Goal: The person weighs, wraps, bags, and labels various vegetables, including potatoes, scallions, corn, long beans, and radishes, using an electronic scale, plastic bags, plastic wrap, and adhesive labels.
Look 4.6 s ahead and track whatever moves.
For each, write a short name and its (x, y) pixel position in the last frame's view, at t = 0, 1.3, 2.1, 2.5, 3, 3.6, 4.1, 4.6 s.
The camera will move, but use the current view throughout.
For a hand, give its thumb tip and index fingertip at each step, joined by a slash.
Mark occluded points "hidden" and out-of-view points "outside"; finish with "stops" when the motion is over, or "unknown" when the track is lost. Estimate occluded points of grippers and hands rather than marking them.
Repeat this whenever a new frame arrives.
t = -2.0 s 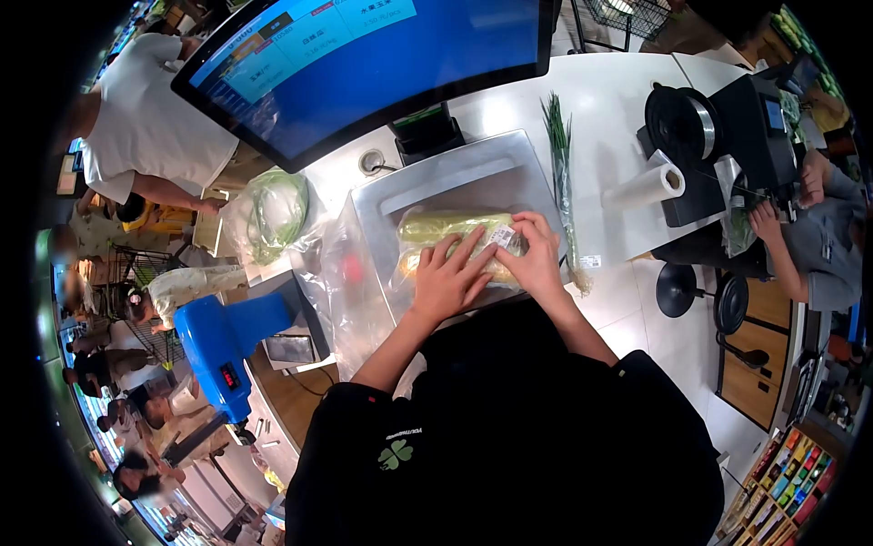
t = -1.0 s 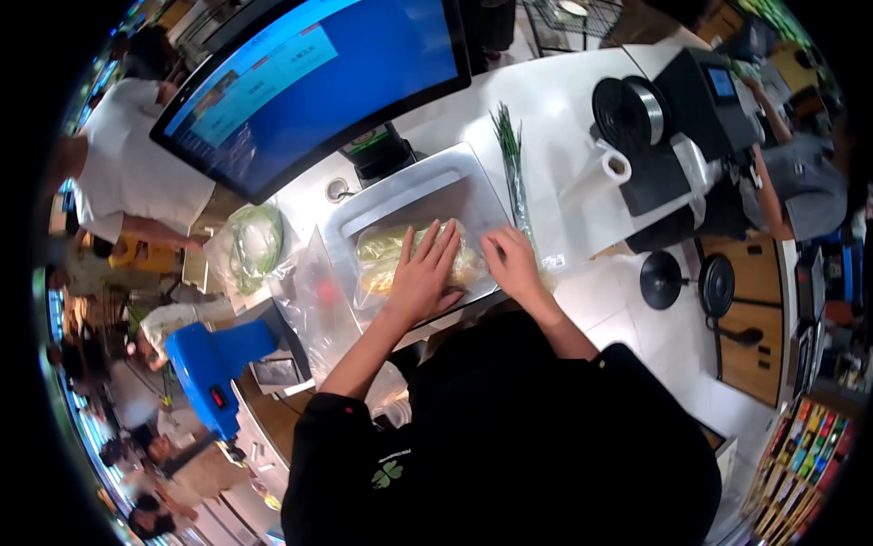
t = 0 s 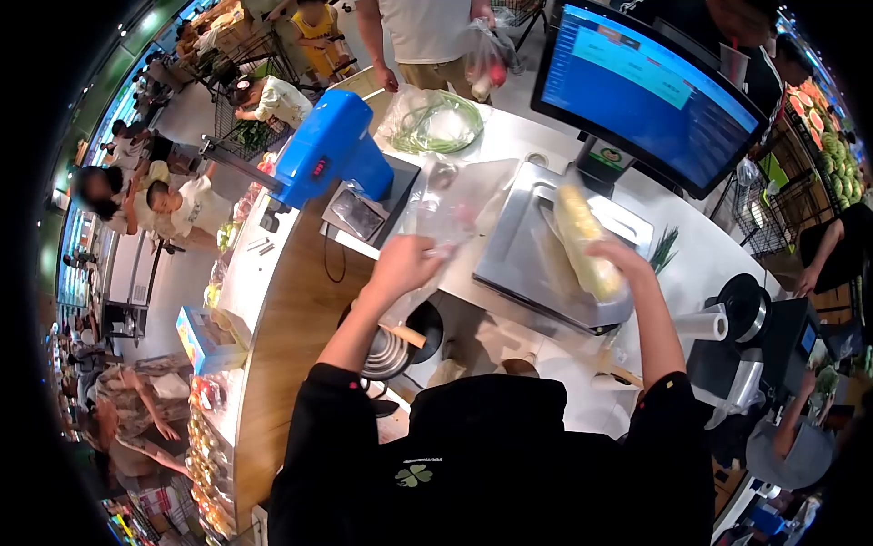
plastic-wrapped corn: (587, 243) (451, 232) (501, 235) (480, 230) (446, 230) (397, 231) hidden hidden
bunch of green scallions: (662, 255) (662, 255) (652, 280) (675, 365) (460, 356) (411, 290) (598, 309) (773, 424)
large clear plastic shopping bag: (443, 225) (440, 256) (486, 273) (471, 283) (427, 279) (419, 253) (484, 178) (831, 322)
left hand: (438, 252)/(428, 254) (402, 300)/(410, 281) (479, 273)/(459, 287) (494, 259)/(461, 258) (476, 228)/(448, 234) (408, 148)/(398, 163) outside/(348, 37) unknown
right hand: (586, 254)/(580, 230) (450, 240)/(445, 225) (626, 308)/(637, 309) (596, 412)/(600, 399) (446, 255)/(450, 243) (502, 277)/(517, 275) (716, 202)/(690, 249) unknown

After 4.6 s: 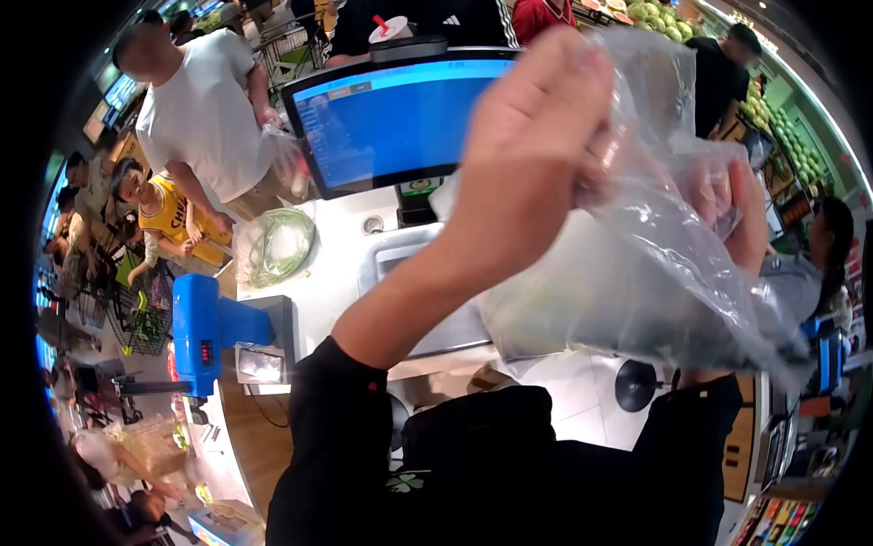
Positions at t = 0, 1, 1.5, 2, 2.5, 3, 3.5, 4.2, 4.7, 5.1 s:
large clear plastic shopping bag: (634, 259) (589, 143) (531, 119) hidden hidden hidden hidden hidden hidden hidden
bag of coiled long beans: (278, 246) (278, 246) (278, 246) (303, 252) (320, 240) (448, 281) (450, 285) (448, 287) (449, 294) (439, 289)
left hand: (591, 47)/(604, 98) (574, 90)/(576, 97) (498, 200)/(501, 209) (321, 275)/(319, 260) (312, 275)/(311, 262) (462, 334)/(466, 322) (373, 229)/(357, 221) (384, 255)/(394, 239) (397, 254)/(402, 253) (338, 162)/(337, 146)
right hand: (736, 155)/(719, 194) (585, 81)/(585, 101) (601, 101)/(596, 112) (473, 214)/(471, 227) (372, 243)/(360, 248) (492, 265)/(498, 251) (428, 228)/(414, 212) (410, 230)/(407, 226) (403, 250)/(398, 241) (404, 254)/(393, 237)

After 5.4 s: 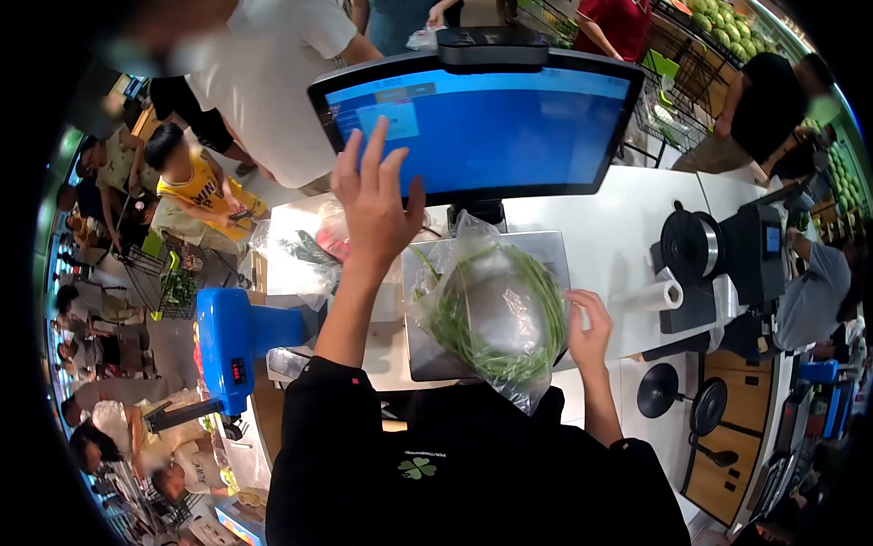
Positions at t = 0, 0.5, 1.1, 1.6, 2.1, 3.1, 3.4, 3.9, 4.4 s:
bag of coiled long beans: (494, 311) (494, 311) (494, 311) (489, 311) (490, 322) (487, 342) (486, 329) (481, 310) (469, 333)
white adhesive price label: hidden hidden (568, 354) (585, 382) (450, 218) (502, 245) (457, 222) (444, 382) (474, 332)
left hand: (413, 175)/(404, 150) (457, 259)/(462, 235) (447, 291)/(433, 262) (423, 269)/(415, 270) (417, 280)/(420, 284) (475, 325)/(483, 315) (476, 303)/(478, 298) (484, 346)/(488, 303) (436, 390)/(431, 372)
right hand: (575, 304)/(570, 294) (599, 346)/(596, 337) (564, 359)/(568, 346) (577, 382)/(585, 374) (467, 253)/(455, 218) (493, 290)/(486, 249) (463, 282)/(440, 229) (468, 382)/(438, 376) (472, 369)/(473, 350)

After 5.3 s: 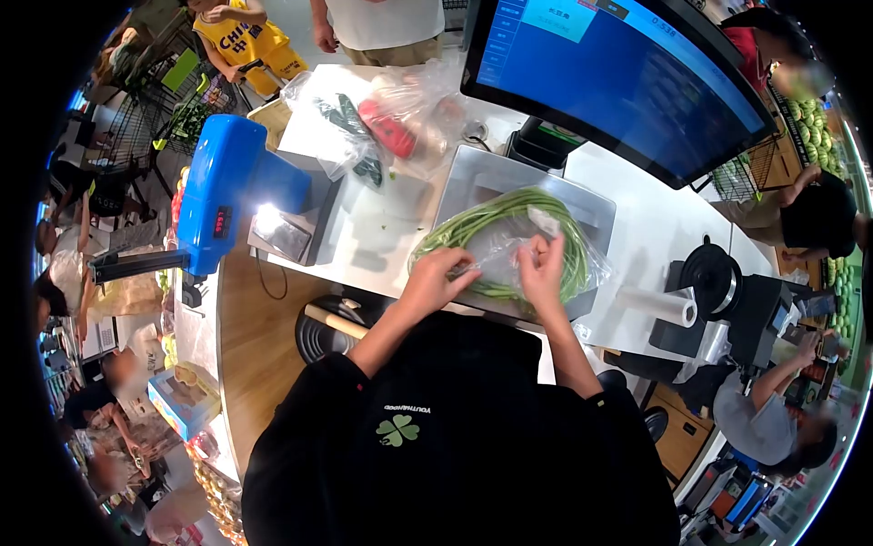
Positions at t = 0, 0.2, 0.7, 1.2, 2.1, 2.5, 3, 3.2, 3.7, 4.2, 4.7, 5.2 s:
bag of coiled long beans: (505, 246) (500, 239) (502, 247) (507, 242) (503, 238) (500, 240) (499, 237) (497, 236) (499, 238) (512, 238) (487, 268) (394, 157)
white adhesive price label: (544, 221) (549, 232) (535, 276) (536, 258) (542, 207) (546, 209) (529, 217) (515, 217) (516, 220) (514, 211) (485, 239) (383, 117)
left hand: (464, 273)/(463, 260) (436, 276)/(436, 265) (460, 287)/(464, 282) (477, 293)/(479, 284) (466, 245)/(478, 233) (496, 269)/(508, 246) (502, 269)/(506, 238) (501, 269)/(506, 237) (501, 270)/(508, 241) (495, 270)/(504, 247) (476, 278)/(464, 262) (362, 154)/(352, 138)
right hand: (521, 251)/(541, 220) (521, 275)/(541, 234) (502, 309)/(511, 277) (507, 279)/(518, 252) (533, 231)/(542, 207) (531, 228)/(549, 204) (518, 229)/(526, 225) (504, 224)/(507, 226) (517, 221)/(534, 222) (526, 194)/(548, 168) (518, 238)/(530, 221) (446, 134)/(453, 109)

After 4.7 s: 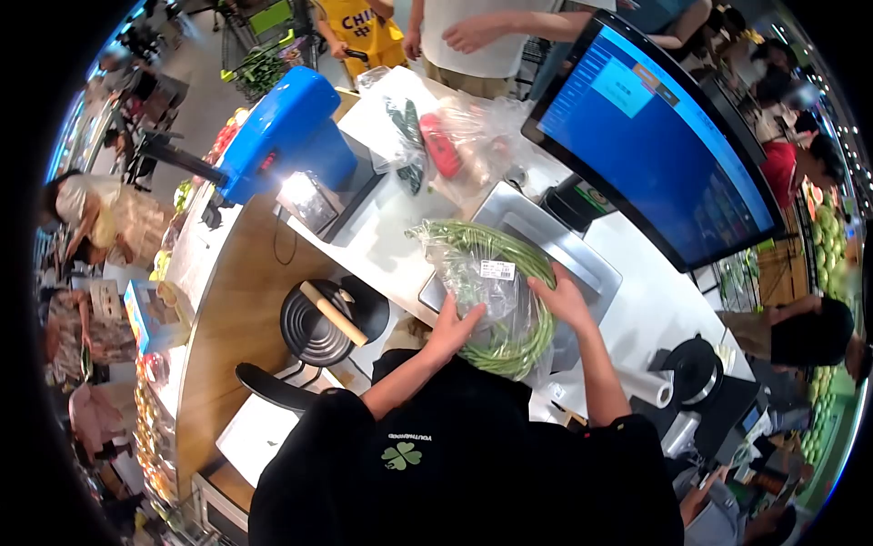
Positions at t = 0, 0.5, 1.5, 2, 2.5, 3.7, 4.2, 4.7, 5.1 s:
bag of coiled long beans: (494, 293) (443, 169) (374, 7) hidden hidden hidden hidden hidden hidden
white adhesive price label: (498, 270) (446, 130) hidden hidden hidden hidden hidden hidden hidden
red radish in a clear bag: (439, 145) (434, 155) (424, 175) (410, 215) (544, 302) (574, 308) stops
white adhesive price label: hidden hidden hidden hidden hidden hidden hidden (538, 385) (581, 330)
left hand: (480, 301)/(473, 284) (419, 154)/(413, 138) (415, 204)/(420, 184) (375, 163)/(390, 177) (493, 241)/(508, 249) (602, 212)/(625, 174) (488, 261)/(488, 260) (495, 242)/(496, 237) (492, 257)/(501, 242)
right hand: (528, 277)/(543, 267) (497, 163)/(508, 145) (406, 168)/(410, 158) (435, 210)/(476, 179) (555, 279)/(574, 274) (593, 374)/(588, 368) (546, 377)/(556, 368) (539, 380)/(543, 382) (578, 339)/(587, 333)

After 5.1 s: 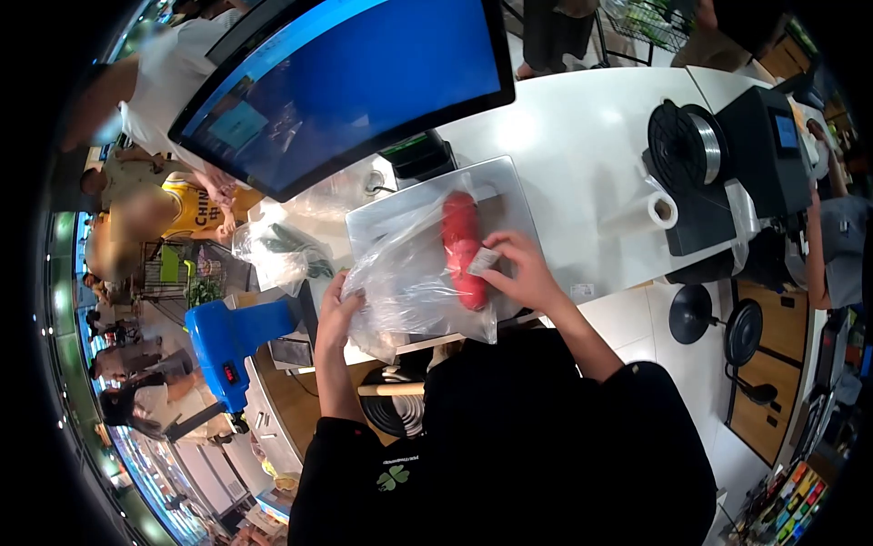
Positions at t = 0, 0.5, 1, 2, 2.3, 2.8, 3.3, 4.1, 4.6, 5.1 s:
red radish in a clear bag: (462, 250) (462, 250) (447, 247) (399, 351) (363, 452) (315, 471) (261, 437) (249, 409) (306, 277) (309, 253)
white adhesive price label: (483, 261) (471, 248) (451, 254) hidden hidden hidden hidden hidden hidden hidden
left hand: (360, 292)/(360, 272) (462, 299)/(445, 255) (475, 304)/(448, 265) (377, 335)/(358, 307) (382, 433)/(371, 408) (316, 454)/(308, 452) (245, 414)/(239, 412) (275, 411)/(267, 404) (292, 281)/(299, 279) (279, 249)/(288, 250)
right hand: (489, 270)/(493, 256) (462, 260)/(469, 244) (448, 225)/(458, 176) (399, 330)/(378, 323) (325, 438)/(311, 429) (303, 467)/(298, 462) (219, 431)/(223, 430) (222, 411)/(231, 421) (298, 323)/(287, 295) (314, 183)/(318, 164)

